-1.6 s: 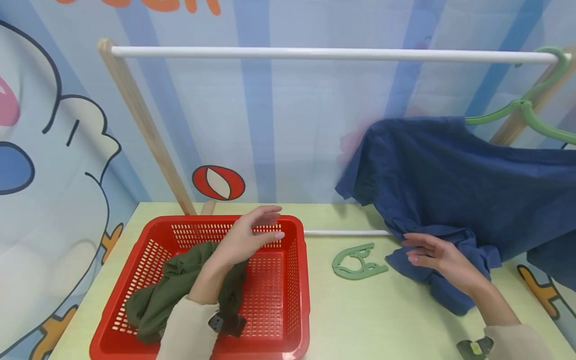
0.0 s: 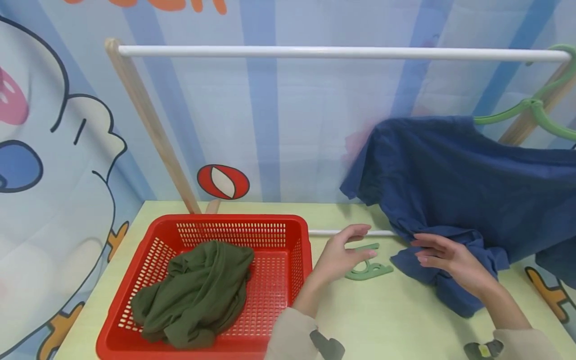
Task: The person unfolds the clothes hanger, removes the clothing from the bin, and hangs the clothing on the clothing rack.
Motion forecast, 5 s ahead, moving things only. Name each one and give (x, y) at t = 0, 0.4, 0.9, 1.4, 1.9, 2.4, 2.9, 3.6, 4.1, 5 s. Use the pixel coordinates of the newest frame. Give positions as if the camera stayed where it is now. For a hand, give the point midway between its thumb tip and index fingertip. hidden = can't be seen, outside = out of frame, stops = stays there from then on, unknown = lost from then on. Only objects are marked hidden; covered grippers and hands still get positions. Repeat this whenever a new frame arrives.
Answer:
light green folding hanger: (367, 268) (367, 268) (367, 268) (361, 262) (361, 262) (364, 264) (364, 263) (366, 266) (376, 262) (400, 248)
left hand: (367, 234) (392, 241) (377, 255) (350, 257) (346, 259) (349, 262) (348, 264) (348, 264) (355, 263) (375, 251)
right hand: (404, 240) (409, 239) (399, 245) (381, 258) (384, 262) (384, 265) (386, 266) (386, 267) (398, 259) (425, 244)

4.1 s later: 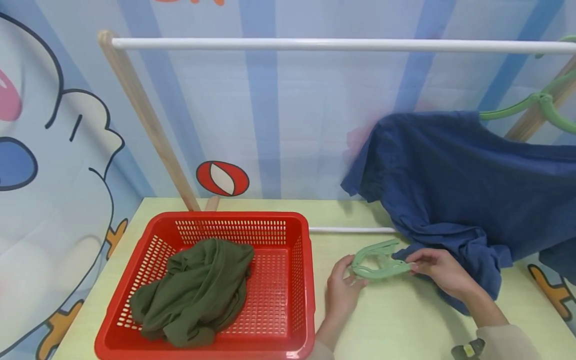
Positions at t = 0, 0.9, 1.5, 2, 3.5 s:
light green folding hanger: (378, 262) (404, 249) (391, 230) (353, 232) (333, 253)
left hand: (356, 260) (377, 249) (364, 225) (325, 227) (322, 215)
right hand: (399, 257) (427, 242) (416, 229) (377, 233) (345, 216)

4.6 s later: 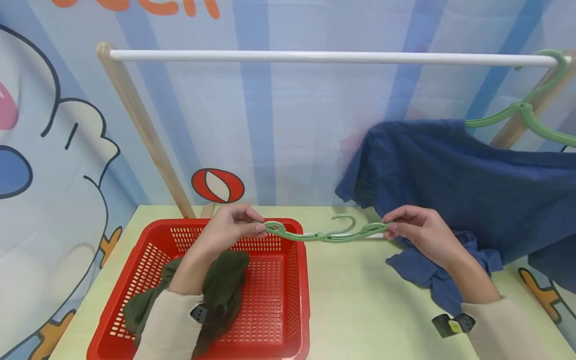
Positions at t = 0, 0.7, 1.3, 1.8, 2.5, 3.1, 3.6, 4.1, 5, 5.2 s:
light green folding hanger: hidden (326, 222) (322, 227) (326, 229) (323, 228) (311, 225) (306, 220) (301, 218) (305, 213) (300, 205)

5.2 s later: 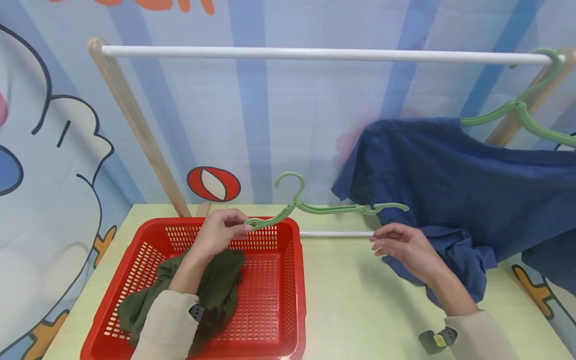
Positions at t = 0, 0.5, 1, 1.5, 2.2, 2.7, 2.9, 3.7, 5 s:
light green folding hanger: (296, 204) (317, 223) (326, 230) (327, 230) (321, 233) (322, 232) (322, 232) (323, 233) (328, 233)
left hand: (255, 224) (268, 233) (275, 235) (278, 236) (281, 238) (282, 238) (283, 238) (283, 238) (278, 231)
right hand: (368, 234) (349, 223) (329, 231) (328, 233) (324, 235) (325, 235) (325, 235) stops

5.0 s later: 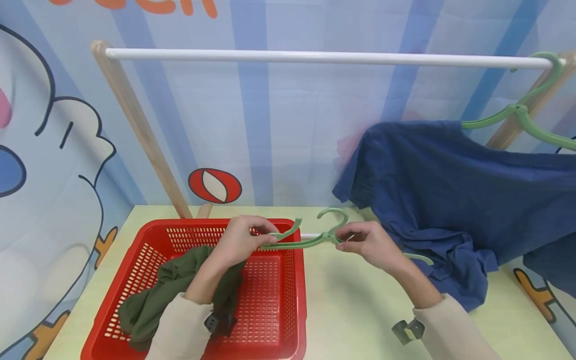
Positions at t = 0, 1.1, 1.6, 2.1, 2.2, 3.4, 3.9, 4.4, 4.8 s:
light green folding hanger: (328, 235) (335, 231) (337, 229) (341, 226) (342, 226) (340, 224) (356, 217) (365, 222) (365, 226)
left hand: (279, 233) (266, 227) (259, 227) (257, 222) (256, 221) (254, 216) (235, 222) (206, 235) (207, 242)
right hand: (330, 237) (336, 233) (339, 231) (341, 230) (342, 231) (336, 228) (351, 222) (359, 227) (359, 229)

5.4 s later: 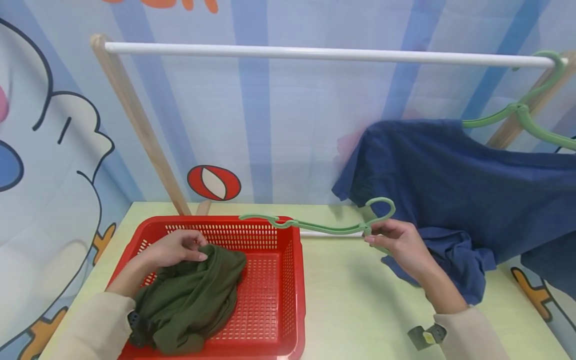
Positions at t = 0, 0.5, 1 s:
light green folding hanger: (364, 226) (370, 224) (379, 218)
dark green shirt: (188, 297) (190, 293) (197, 283)
left hand: (213, 247) (220, 231) (243, 208)
right hand: (359, 230) (362, 228) (372, 223)

